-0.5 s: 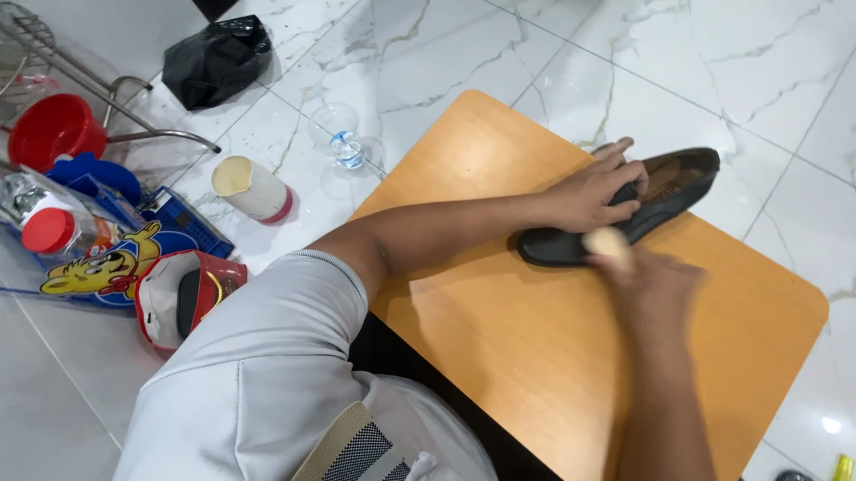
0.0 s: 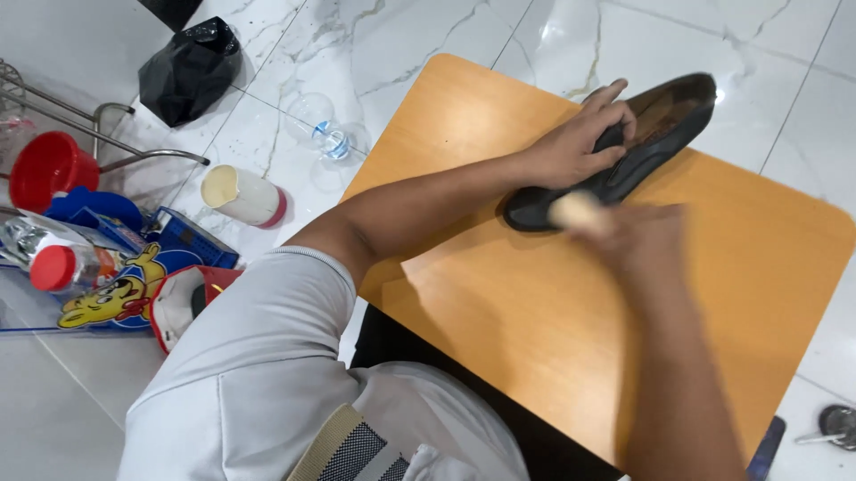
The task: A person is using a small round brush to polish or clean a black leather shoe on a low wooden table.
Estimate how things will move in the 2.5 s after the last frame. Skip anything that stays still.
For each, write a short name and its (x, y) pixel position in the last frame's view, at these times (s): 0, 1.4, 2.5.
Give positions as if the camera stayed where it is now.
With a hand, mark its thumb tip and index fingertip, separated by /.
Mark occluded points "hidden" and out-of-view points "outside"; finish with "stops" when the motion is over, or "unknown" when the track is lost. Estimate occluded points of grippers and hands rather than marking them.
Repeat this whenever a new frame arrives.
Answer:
small wooden shoe brush: (578, 212) (538, 224) (618, 193)
right hand: (575, 230)/(612, 228) (544, 240)/(575, 231) (590, 215)/(626, 223)

